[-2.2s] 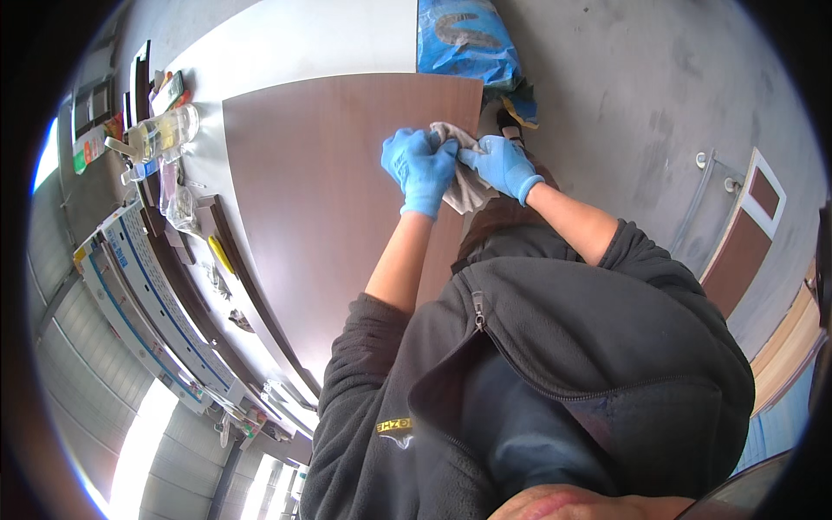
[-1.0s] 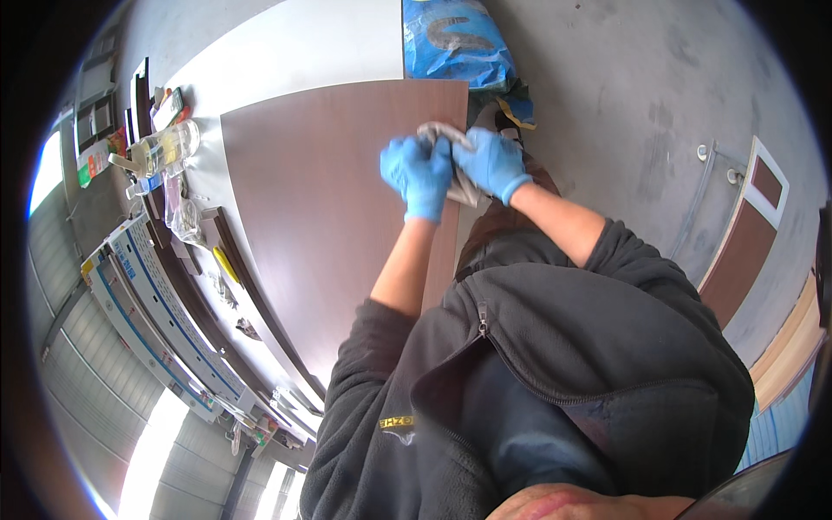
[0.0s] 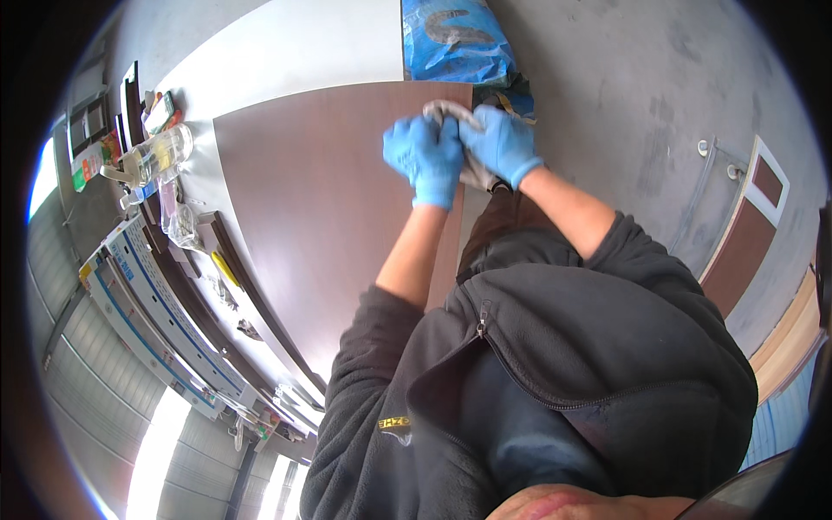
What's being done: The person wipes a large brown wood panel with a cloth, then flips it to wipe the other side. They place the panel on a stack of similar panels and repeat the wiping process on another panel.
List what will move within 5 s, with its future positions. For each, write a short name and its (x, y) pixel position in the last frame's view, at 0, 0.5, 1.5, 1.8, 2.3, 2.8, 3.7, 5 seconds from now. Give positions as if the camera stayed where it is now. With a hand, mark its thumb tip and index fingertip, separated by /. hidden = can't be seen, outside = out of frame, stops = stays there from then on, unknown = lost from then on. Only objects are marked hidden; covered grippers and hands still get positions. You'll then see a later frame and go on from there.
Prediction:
beige wiping cloth: (464, 144) (457, 106) (457, 144) (459, 174) (465, 182) (465, 177) (454, 183) (453, 157)
left hand: (450, 122)/(436, 133) (443, 82)/(429, 96) (444, 125)/(432, 142) (443, 151)/(434, 169) (452, 158)/(442, 173) (449, 155)/(441, 167) (439, 161)/(427, 179) (440, 133)/(429, 152)
right hand: (459, 124)/(472, 131) (454, 84)/(463, 91) (446, 129)/(465, 134) (452, 157)/(463, 159) (457, 163)/(472, 165) (456, 157)/(470, 162) (448, 163)/(458, 168) (446, 136)/(458, 143)

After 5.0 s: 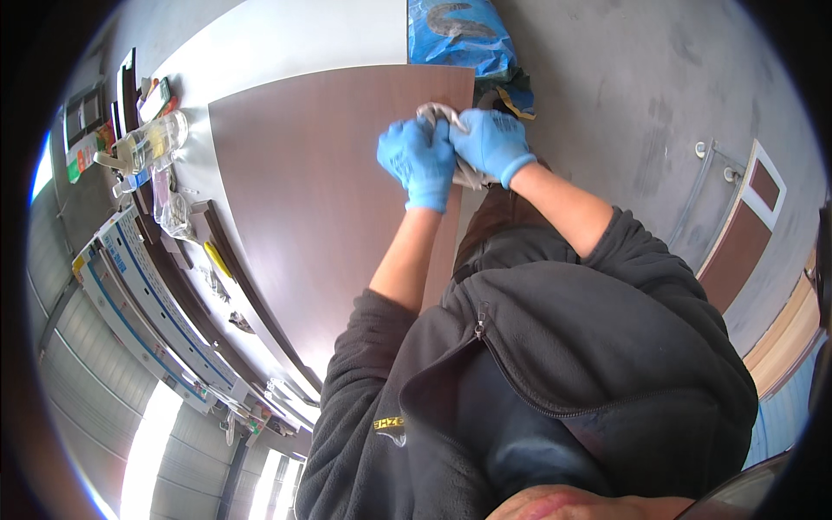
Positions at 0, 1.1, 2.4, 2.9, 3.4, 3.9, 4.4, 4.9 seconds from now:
beige wiping cloth: (454, 147) (466, 168) (441, 135) (442, 147) (465, 151) (463, 149) (449, 94) (438, 92)
left hand: (442, 123)/(430, 142) (451, 147)/(441, 157) (424, 115)/(416, 132) (422, 127)/(419, 137) (444, 134)/(440, 139) (443, 129)/(440, 134) (427, 73)/(423, 83) (413, 68)/(409, 80)
right hand: (447, 126)/(459, 134) (456, 149)/(470, 155) (435, 114)/(446, 119) (434, 127)/(450, 132) (451, 129)/(471, 139) (449, 131)/(467, 136) (431, 72)/(447, 79) (422, 65)/(440, 76)

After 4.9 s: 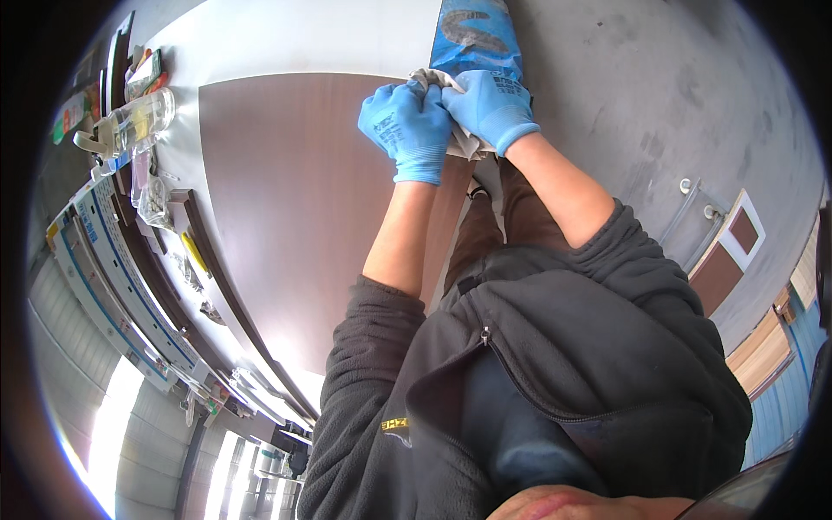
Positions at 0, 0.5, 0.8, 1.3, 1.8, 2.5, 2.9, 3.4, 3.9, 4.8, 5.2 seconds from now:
beige wiping cloth: (452, 117) (451, 114) (472, 122) (364, 198) stops
left hand: (431, 87)/(425, 100) (431, 88)/(425, 94) (451, 96)/(444, 103) (331, 195)/(329, 216) stops
right hand: (441, 86)/(456, 98) (439, 88)/(455, 98) (458, 98)/(470, 100) (477, 158)/(488, 159) (467, 160)/(472, 170) (467, 155)/(474, 168) (466, 153)/(472, 165) (466, 156)/(474, 169) (464, 155)/(473, 168) (465, 153)/(471, 164) (465, 153)/(468, 160)

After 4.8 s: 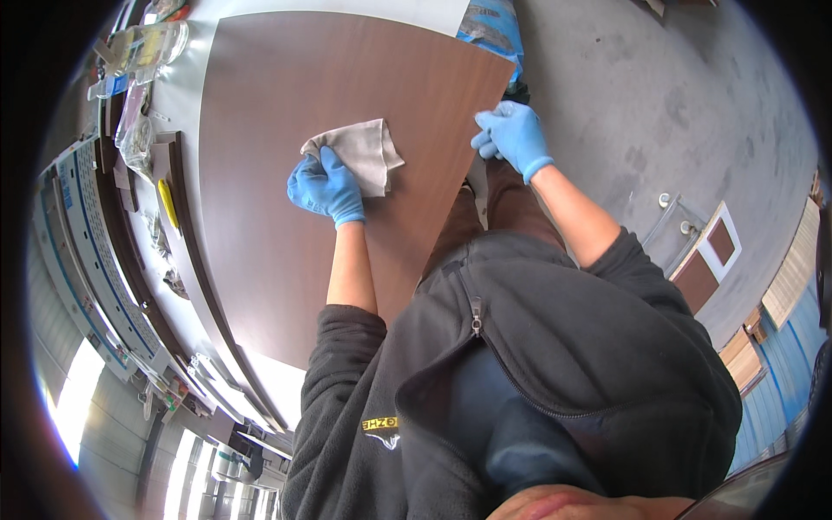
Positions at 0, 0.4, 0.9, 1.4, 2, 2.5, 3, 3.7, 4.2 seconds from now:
beige wiping cloth: (359, 156) (358, 157) (359, 157) (362, 158) (601, 59) (481, 118) (494, 92) (419, 204) outside
left hand: (325, 145)/(328, 170) (327, 145)/(330, 168) (326, 144)/(328, 168) (326, 144)/(327, 167) (595, 79)/(585, 76) (417, 145)/(405, 146) (332, 166)/(308, 161) (332, 165)/(310, 160) (343, 216)/(314, 221)
right hand: (478, 114)/(483, 126) (478, 114)/(479, 123) (476, 112)/(481, 124) (487, 107)/(490, 121) (583, 116)/(575, 118) (434, 168)/(431, 119) (459, 106)/(445, 83) (426, 211)/(407, 197) outside

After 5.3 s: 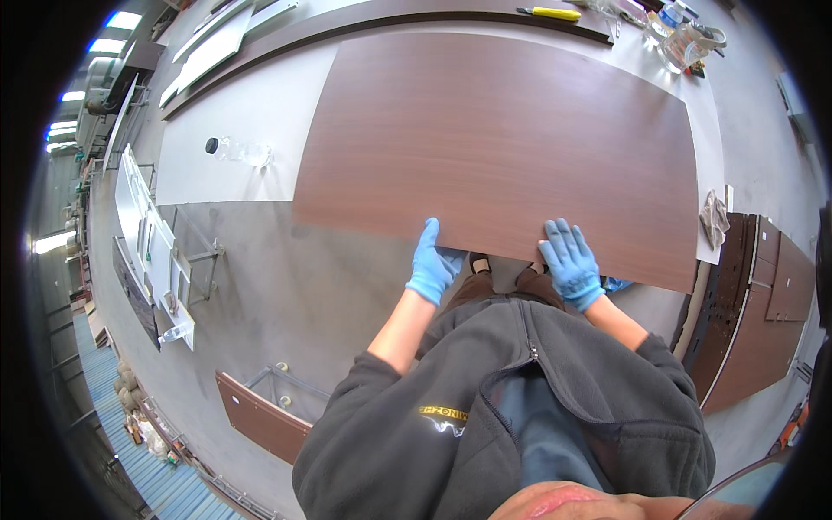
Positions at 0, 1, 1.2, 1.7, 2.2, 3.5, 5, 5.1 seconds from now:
large brown wood panel: (501, 146) (490, 30) (477, 28) (417, 125) (458, 96) (687, 356) outside outside
left hand: (432, 217)/(444, 216) (146, 165)/(174, 102) (88, 259)/(104, 197) (132, 372)/(136, 308) (335, 260)/(341, 228) (475, 198)/(510, 205) outside outside
right hand: (555, 259)/(548, 240) (722, 86)/(737, 65) unknown

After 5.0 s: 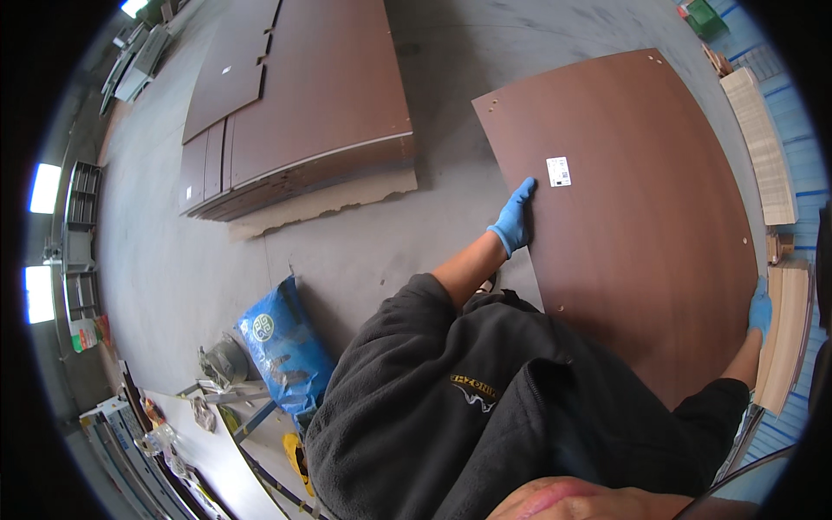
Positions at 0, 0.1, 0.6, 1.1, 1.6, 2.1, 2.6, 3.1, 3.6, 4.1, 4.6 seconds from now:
large brown wood panel: (630, 227) (631, 210) (615, 69) outside outside outside outside outside outside outside outside
left hand: (531, 179)/(550, 187) (536, 163)/(553, 172) (525, 42)/(538, 59) outside outside outside outside outside outside outside outside
right hand: (761, 276)/(757, 290) (759, 251)/(756, 267) (728, 103)/(733, 120) outside outside outside outside outside outside stops

